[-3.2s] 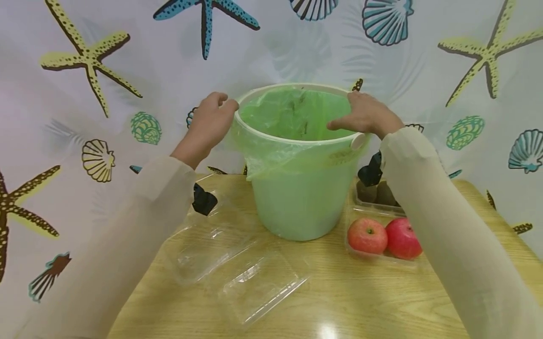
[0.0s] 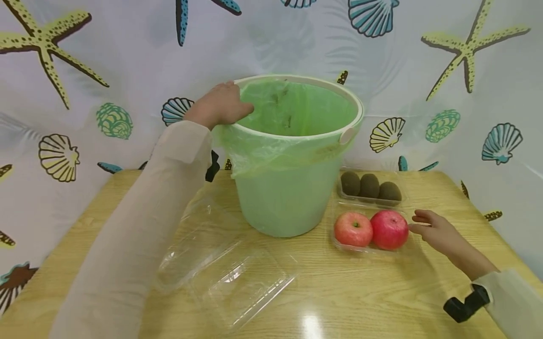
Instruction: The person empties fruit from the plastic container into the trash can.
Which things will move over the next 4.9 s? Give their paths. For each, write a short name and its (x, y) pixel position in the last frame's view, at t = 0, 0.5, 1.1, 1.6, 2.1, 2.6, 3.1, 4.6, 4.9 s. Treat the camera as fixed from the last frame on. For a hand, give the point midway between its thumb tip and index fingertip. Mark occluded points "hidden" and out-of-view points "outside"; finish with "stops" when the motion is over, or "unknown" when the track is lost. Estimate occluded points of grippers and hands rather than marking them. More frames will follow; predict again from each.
clear plastic tray: (371, 234) (371, 234) (372, 235) (374, 239) (373, 236) (369, 240) (378, 232) (409, 167) (412, 151)
orange-red apple: (353, 230) (353, 230) (353, 231) (352, 230) (349, 230) (347, 230) (355, 220) (387, 149) (390, 134)
deep red apple: (389, 230) (389, 230) (390, 232) (391, 233) (390, 231) (388, 236) (397, 230) (430, 166) (434, 150)
right hand: (382, 212) (380, 222) (378, 228) (384, 226) (379, 222) (381, 233) (388, 229) (409, 171) (414, 156)

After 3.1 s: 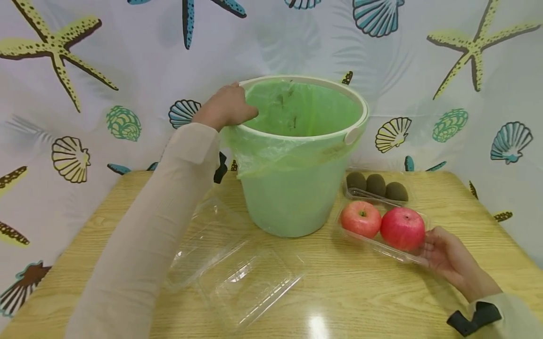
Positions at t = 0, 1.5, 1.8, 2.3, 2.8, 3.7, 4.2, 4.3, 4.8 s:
clear plastic tray: (384, 233) (416, 167) (419, 151) (426, 125) (413, 112) (388, 88) (368, 84) (364, 84) (336, 88)
orange-red apple: (361, 220) (393, 148) (395, 133) (402, 108) (387, 98) (360, 79) (341, 79) (338, 79) (314, 86)
deep red apple: (403, 230) (436, 166) (440, 150) (449, 124) (437, 108) (412, 78) (391, 73) (386, 71) (356, 74)
right hand: (394, 229) (416, 171) (420, 156) (429, 133) unknown

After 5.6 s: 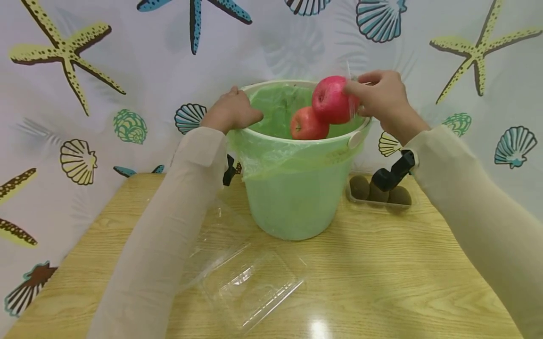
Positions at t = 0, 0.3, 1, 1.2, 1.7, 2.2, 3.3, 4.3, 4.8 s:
clear plastic tray: (327, 109) (326, 114) (325, 107) (325, 106) (324, 104) (352, 90) (444, 113) (411, 200) (397, 223)
deep red apple: (335, 100) (329, 114) hidden hidden hidden hidden hidden hidden hidden
right hand: (327, 92) (319, 100) (322, 97) (324, 96) (338, 87) (365, 83) (445, 112) (419, 193) (401, 216)

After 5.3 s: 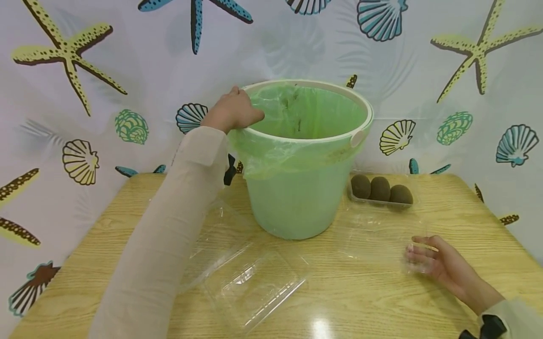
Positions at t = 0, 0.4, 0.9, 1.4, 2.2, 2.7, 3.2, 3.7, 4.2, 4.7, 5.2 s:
clear plastic tray: (388, 238) (380, 246) (375, 248) stops
clear plastic tray: (382, 192) (382, 192) (382, 192) (382, 192) (382, 192) (381, 193) (383, 197) (385, 199) (385, 201) (390, 196) (400, 185)
brown kiwi: (361, 186) (361, 186) (361, 186) (361, 186) (361, 186) (360, 187) (361, 188) (364, 189) (364, 191) (371, 185) (377, 175)
brown kiwi: (380, 189) (380, 189) (380, 189) (380, 189) (380, 189) (381, 190) (382, 194) (384, 195) (383, 197) (390, 192) (399, 182)
brown kiwi: (400, 196) (400, 196) (400, 196) (400, 196) (400, 196) (402, 198) (402, 203) (404, 205) (403, 207) (409, 204) (421, 194)
right hand: (390, 229) (386, 237) (386, 234) (393, 216) (386, 188) (389, 188) (390, 193) (391, 196) (387, 197) (395, 198) (406, 187)

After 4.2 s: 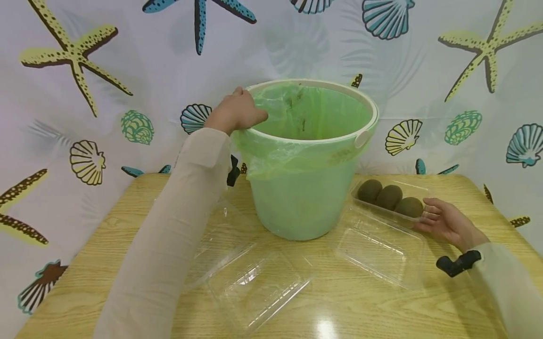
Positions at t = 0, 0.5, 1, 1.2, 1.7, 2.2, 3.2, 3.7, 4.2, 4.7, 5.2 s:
clear plastic tray: (390, 202) (396, 197) (405, 186) (409, 181) (422, 157) (435, 132) (429, 89) (394, 87) (359, 92) (339, 99) (331, 104)
brown kiwi: (369, 191) (376, 185) (382, 176) (385, 169) (395, 146) (406, 121) (394, 78) (362, 81) (332, 90) (316, 98) (312, 105)
brown kiwi: (389, 198) (395, 193) (405, 183) (409, 177) (421, 153) (434, 129) (427, 84) (392, 83) (358, 87) (338, 94) (331, 100)
brown kiwi: (409, 208) (416, 205) (428, 195) (433, 189) (448, 165) (464, 141) (462, 94) (425, 89) (386, 90) (362, 94) (351, 100)
right hand: (393, 198) (401, 199) (412, 187) (415, 180) unknown

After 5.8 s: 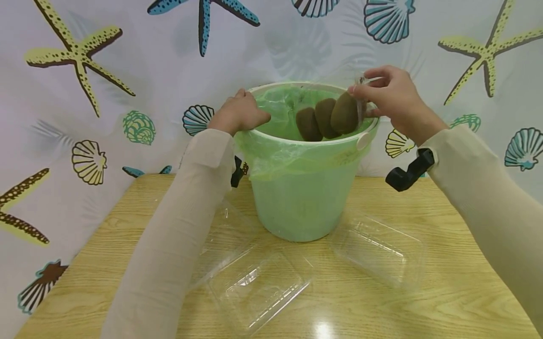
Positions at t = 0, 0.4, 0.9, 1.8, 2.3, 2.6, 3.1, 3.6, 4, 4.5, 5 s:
clear plastic tray: (329, 109) (330, 102) (329, 103) (346, 96) (386, 89) (409, 92) (446, 116) (435, 148) (415, 179) (395, 205) (389, 209)
brown kiwi: (345, 112) (317, 129) hidden hidden hidden hidden hidden hidden hidden hidden hidden
right hand: (333, 92) (330, 94) (331, 95) (359, 82) (399, 87) (421, 91) (443, 114) (428, 146) (411, 173) (390, 194) (386, 202)

